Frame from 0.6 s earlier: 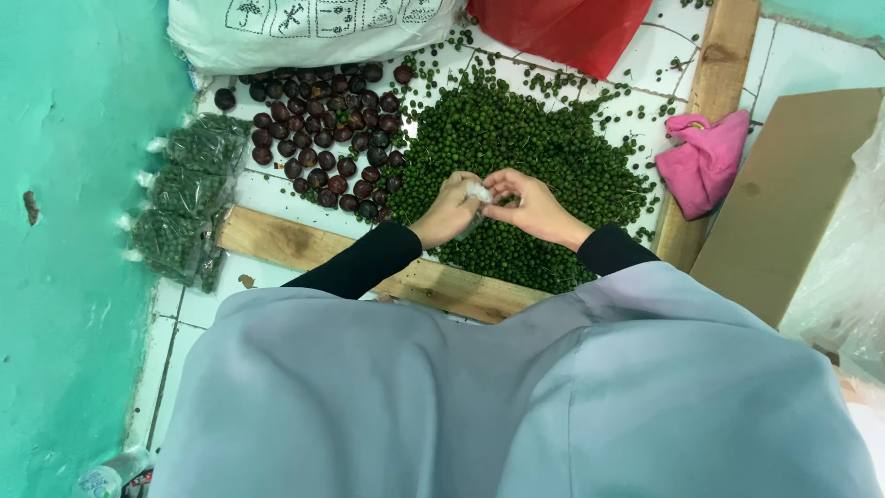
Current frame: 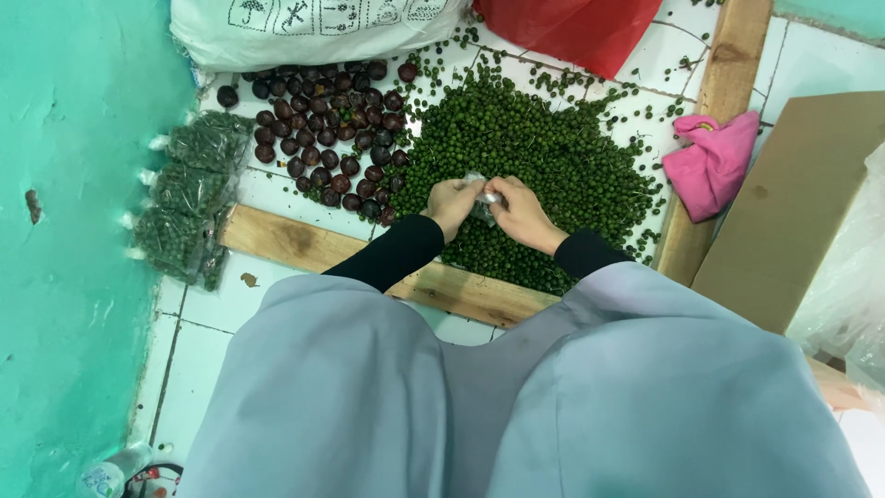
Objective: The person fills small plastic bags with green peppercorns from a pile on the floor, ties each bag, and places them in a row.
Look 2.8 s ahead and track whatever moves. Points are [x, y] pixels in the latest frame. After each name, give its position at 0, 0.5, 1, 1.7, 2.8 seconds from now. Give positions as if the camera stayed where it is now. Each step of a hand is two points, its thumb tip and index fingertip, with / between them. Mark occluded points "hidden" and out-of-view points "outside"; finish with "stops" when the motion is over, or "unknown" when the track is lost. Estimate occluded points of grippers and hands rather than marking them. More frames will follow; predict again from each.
small clear plastic bag of green peppercorns: [481, 206] [495, 203] [503, 194] [493, 193] [495, 196]
left hand: [480, 184]/[473, 188] [493, 193]/[491, 185] [501, 192]/[499, 187] [493, 189]/[486, 176] [494, 184]/[496, 184]
right hand: [492, 204]/[486, 197] [512, 192]/[497, 188] [509, 182]/[512, 161] [506, 179]/[509, 163] [501, 180]/[505, 172]

